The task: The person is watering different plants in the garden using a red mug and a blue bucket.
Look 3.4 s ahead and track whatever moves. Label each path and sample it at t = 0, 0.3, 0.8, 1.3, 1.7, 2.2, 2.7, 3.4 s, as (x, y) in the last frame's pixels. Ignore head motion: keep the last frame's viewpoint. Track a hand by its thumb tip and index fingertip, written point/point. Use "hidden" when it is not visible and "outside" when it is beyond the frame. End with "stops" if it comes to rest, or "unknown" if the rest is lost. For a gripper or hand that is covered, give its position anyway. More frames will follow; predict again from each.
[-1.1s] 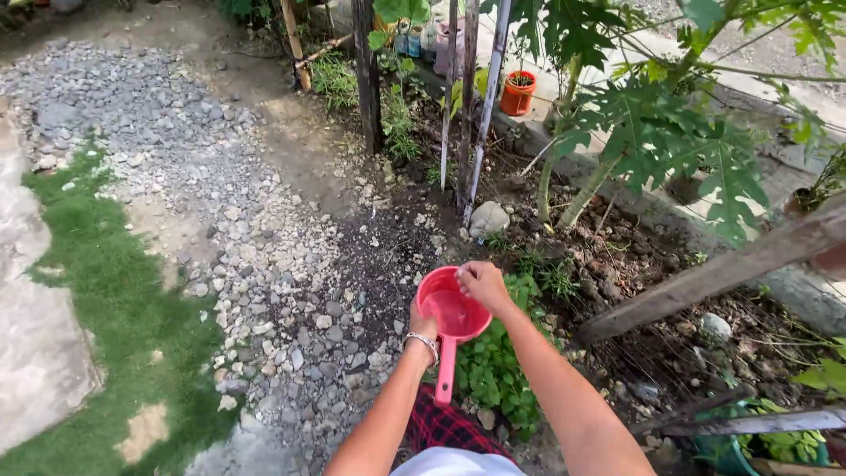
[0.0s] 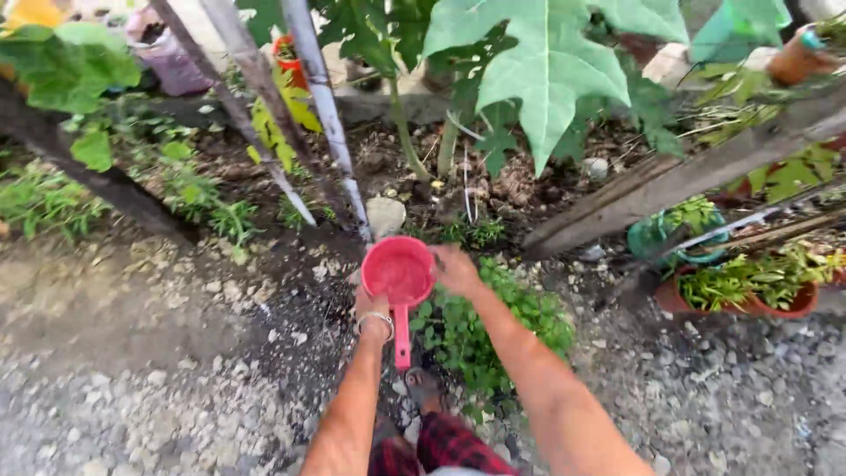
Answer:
red plastic mug with long handle: (398, 272) (395, 263) (414, 235) stops
left hand: (388, 289)/(375, 272) (385, 259)/(370, 248) (396, 182)/(388, 175) (446, 21)/(430, 39) (439, 27)/(422, 41) (423, 30)/(415, 30) (445, 65)/(434, 53) (528, 145)/(512, 121)
right hand: (432, 266)/(428, 246) (437, 234)/(439, 226) (443, 152)/(441, 156) (511, 59)/(516, 47) (542, 72)/(524, 55) (549, 65)/(556, 68) (559, 87)/(562, 90) (595, 183)/(605, 170)

